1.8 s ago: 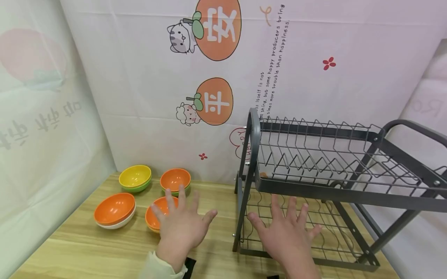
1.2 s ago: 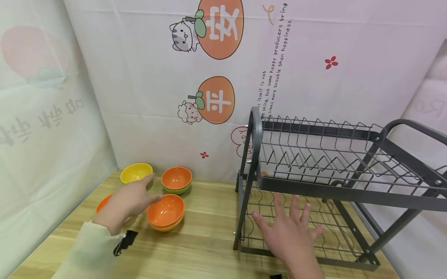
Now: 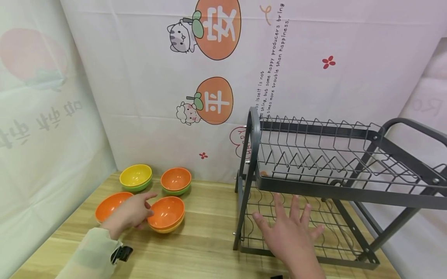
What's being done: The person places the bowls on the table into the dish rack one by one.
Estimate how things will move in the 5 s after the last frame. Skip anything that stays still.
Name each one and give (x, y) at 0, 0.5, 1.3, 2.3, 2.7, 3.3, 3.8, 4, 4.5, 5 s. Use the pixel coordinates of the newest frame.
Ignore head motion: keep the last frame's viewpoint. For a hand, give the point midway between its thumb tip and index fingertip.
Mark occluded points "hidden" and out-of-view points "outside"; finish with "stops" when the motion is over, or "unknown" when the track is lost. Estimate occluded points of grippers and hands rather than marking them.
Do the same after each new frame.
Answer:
small orange bowl: (166, 212) (167, 213) (167, 213) (167, 208) (170, 208) (175, 207) (190, 215) (199, 220) (206, 226) (217, 231)
left hand: (159, 205) (157, 207) (159, 207) (158, 200) (160, 202) (166, 204) (184, 207) (191, 211) (198, 216) (209, 220)
right hand: (271, 202) (272, 202) (253, 197) (250, 191) (249, 191) (250, 191) (250, 191) (250, 191) (256, 209) (240, 216)

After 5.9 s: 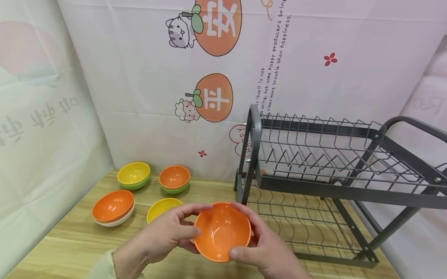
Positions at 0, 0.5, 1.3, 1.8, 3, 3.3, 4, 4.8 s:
small orange bowl: (222, 232) (233, 231) (289, 227) (285, 218) (263, 193) (260, 187) (256, 185) (256, 186)
left hand: (213, 221) (221, 217) (251, 209) (251, 201) stops
right hand: (235, 223) (243, 224) (298, 223) (286, 213) (263, 184) (259, 182) (256, 188) (254, 187)

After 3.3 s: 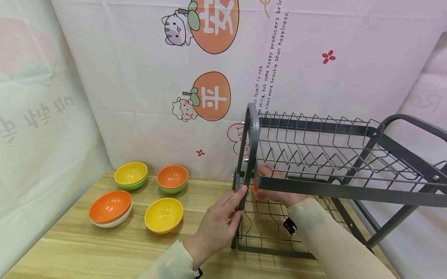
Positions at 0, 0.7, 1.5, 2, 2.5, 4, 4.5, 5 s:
left hand: (249, 200) (249, 200) (249, 200) (249, 200) (249, 200) (249, 200) (239, 203) (227, 200)
right hand: (257, 181) (254, 187) (252, 186) (250, 187) (251, 187) (264, 179) (243, 194) (244, 191)

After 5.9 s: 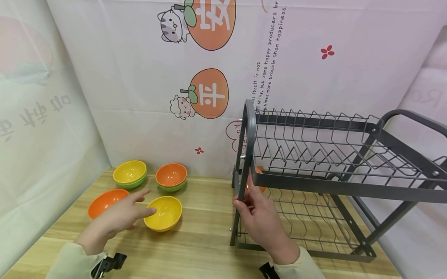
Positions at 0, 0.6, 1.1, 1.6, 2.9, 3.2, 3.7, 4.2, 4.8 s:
small yellow bowl: (163, 214) (163, 214) (165, 212) (167, 212) (183, 216) (189, 219) (201, 222) (208, 227) (210, 227)
left hand: (159, 199) (159, 205) (161, 205) (165, 208) (178, 210) (184, 211) (196, 215) (202, 217) (205, 219)
right hand: (245, 186) (245, 185) (245, 186) (244, 186) (244, 186) (244, 187) (244, 186) (244, 186) (244, 202)

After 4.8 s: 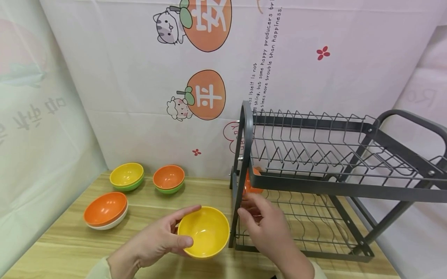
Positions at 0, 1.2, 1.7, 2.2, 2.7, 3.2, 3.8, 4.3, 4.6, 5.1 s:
small yellow bowl: (204, 232) (211, 241) (213, 242) (238, 250) (272, 222) (279, 212) (277, 197) (273, 183) stops
left hand: (202, 221) (212, 229) (216, 229) (218, 210) (239, 206) (244, 201) stops
right hand: (242, 203) (224, 232) (229, 235) (252, 242) (285, 216) (286, 209) (281, 193) (276, 183) (272, 185) (271, 183)

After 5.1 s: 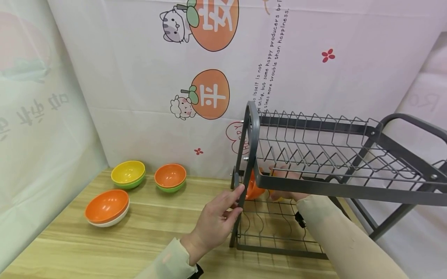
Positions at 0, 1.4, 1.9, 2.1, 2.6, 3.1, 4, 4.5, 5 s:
left hand: (247, 198) (247, 198) (247, 199) (247, 199) (247, 198) (235, 197) (214, 198) (170, 186) unknown

